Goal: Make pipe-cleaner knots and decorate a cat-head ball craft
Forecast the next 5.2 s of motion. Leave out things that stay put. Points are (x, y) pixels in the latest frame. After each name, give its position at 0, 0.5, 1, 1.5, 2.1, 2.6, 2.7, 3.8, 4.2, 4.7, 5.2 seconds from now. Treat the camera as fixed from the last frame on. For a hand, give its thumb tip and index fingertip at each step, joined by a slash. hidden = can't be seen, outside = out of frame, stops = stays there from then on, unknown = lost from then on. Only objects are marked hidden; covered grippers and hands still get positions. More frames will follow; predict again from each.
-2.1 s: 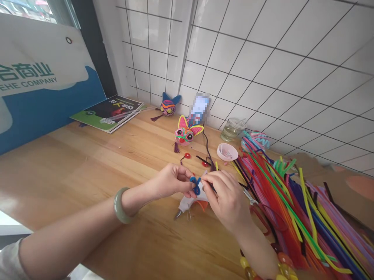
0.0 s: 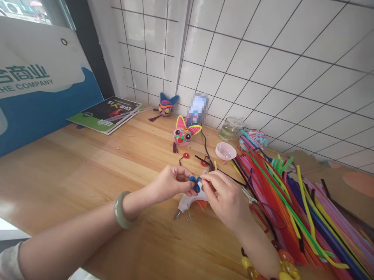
blue pipe cleaner: (196, 184) (199, 183) (196, 176) (196, 173) (194, 173) (194, 173) (194, 173) (194, 175) (193, 174) (193, 172) (191, 171)
left hand: (201, 187)/(196, 186) (202, 189)/(199, 187) (198, 180)/(195, 178) (196, 177)/(194, 176) (195, 175)/(193, 176) (196, 176)/(195, 177) (197, 177)/(195, 177) (196, 179)/(198, 178) (198, 178)/(198, 177) (200, 179)/(197, 175) (196, 173)/(193, 173)
right hand: (207, 181)/(200, 180) (205, 180)/(201, 180) (206, 179)/(201, 176) (207, 179)/(203, 178) (198, 177)/(196, 173) (200, 177)/(196, 173) (201, 177)/(196, 173) (199, 178)/(195, 172) (198, 178)/(192, 171) (198, 178)/(194, 170) (199, 178)/(194, 167)

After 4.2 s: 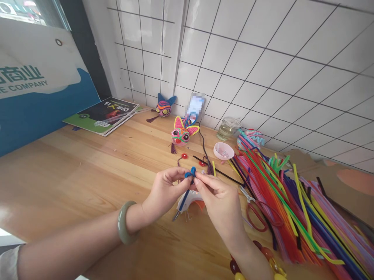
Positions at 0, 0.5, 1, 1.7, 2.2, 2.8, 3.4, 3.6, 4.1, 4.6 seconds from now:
blue pipe cleaner: (191, 174) (191, 173) (189, 172) (196, 183) (197, 187) (194, 188) (193, 190) (193, 189) (194, 189) (191, 174)
left hand: (196, 179)/(196, 178) (198, 179)/(195, 176) (194, 174)/(191, 173) (200, 186)/(196, 184) (201, 190)/(197, 189) (200, 192)/(196, 190) (196, 195)/(196, 192) (197, 193)/(196, 191) (198, 194)/(197, 191) (192, 174)/(192, 174)
right hand: (196, 179)/(190, 172) (196, 178)/(192, 171) (197, 179)/(192, 168) (198, 176)/(195, 179) (200, 183)/(196, 179) (202, 185)/(192, 180) (200, 186)/(195, 188) (202, 185)/(193, 183) (201, 184)/(192, 183) (198, 177)/(197, 177)

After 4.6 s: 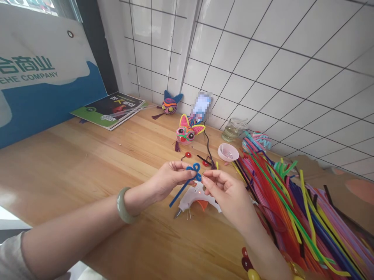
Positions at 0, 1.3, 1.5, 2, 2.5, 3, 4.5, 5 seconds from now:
blue pipe cleaner: (195, 173) (197, 175) (196, 176) (197, 178) (194, 183) (194, 183) (197, 184) (196, 187)
left hand: (197, 173)/(196, 173) (198, 176)/(197, 176) (199, 177)/(198, 177) (196, 168)/(200, 176) (198, 175)/(195, 176) (197, 170)/(195, 180) (198, 178)/(198, 178) (196, 184)/(198, 184)
right hand: (202, 176)/(201, 176) (203, 173)/(200, 182) (199, 176)/(199, 183) (202, 177)/(201, 183) (197, 180)/(195, 187) (195, 183)/(196, 189) (199, 181)/(197, 186) (197, 184)/(196, 189)

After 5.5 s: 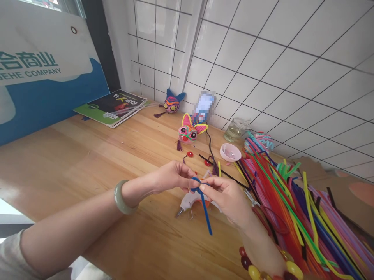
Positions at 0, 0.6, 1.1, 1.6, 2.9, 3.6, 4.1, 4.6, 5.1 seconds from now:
blue pipe cleaner: (198, 186) (196, 177) (195, 176) (195, 178) (198, 179) (200, 178) (198, 178) (200, 187) (200, 199)
left hand: (201, 187)/(199, 187) (198, 173)/(195, 177) (198, 171)/(194, 176) (200, 172)/(197, 176) (200, 175)/(195, 179) (202, 173)/(198, 176) (204, 171)/(199, 174) (204, 178)/(202, 180) (203, 191)/(202, 193)
right hand: (199, 185)/(196, 188) (196, 184)/(196, 180) (196, 183)/(196, 187) (197, 185)/(198, 191) (203, 182)/(204, 182) (209, 187)/(206, 171) (202, 187)/(198, 180) (205, 185)/(199, 181) (210, 192)/(209, 197)

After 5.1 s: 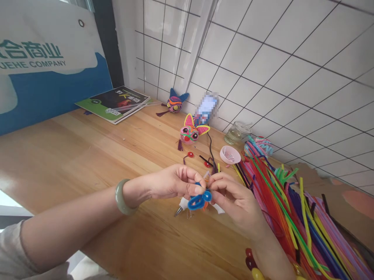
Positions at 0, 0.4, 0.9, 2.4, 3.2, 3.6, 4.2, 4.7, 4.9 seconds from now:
blue pipe cleaner: (200, 198) (204, 197) (203, 193) (196, 202) (196, 201) (197, 198) (200, 190) (197, 196) (197, 196)
left hand: (205, 190)/(203, 193) (206, 193)/(204, 197) (208, 189)/(207, 192) (201, 205)/(198, 188) (201, 205)/(201, 188) (203, 201)/(198, 185) (207, 192)/(203, 181) (201, 198)/(196, 198) (201, 198)/(196, 198)
right hand: (210, 192)/(209, 198) (225, 179)/(225, 184) (211, 196)/(205, 187) (210, 198)/(200, 199) (209, 194)/(202, 194) (209, 191)/(203, 189) (212, 187)/(206, 184) (207, 189)/(199, 184) (205, 188)/(199, 185)

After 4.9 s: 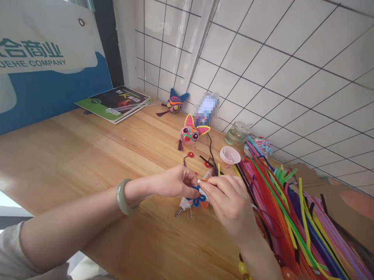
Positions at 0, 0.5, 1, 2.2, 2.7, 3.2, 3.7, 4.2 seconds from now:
blue pipe cleaner: (198, 196) (199, 192) (200, 191) (203, 185) (204, 183) (203, 180) (199, 182) (196, 182)
left hand: (202, 198)/(197, 198) (204, 194)/(197, 193) (204, 191)/(198, 192) (206, 181)/(201, 183) (207, 179)/(202, 182) (207, 177)/(201, 181) (205, 172)/(201, 179) (204, 171)/(201, 180)
right hand: (206, 188)/(199, 185) (209, 186)/(203, 184) (212, 185)/(205, 181) (206, 186)/(199, 182) (206, 184)/(200, 176) (205, 182)/(204, 175) (205, 182)/(202, 178) (205, 185)/(198, 181)

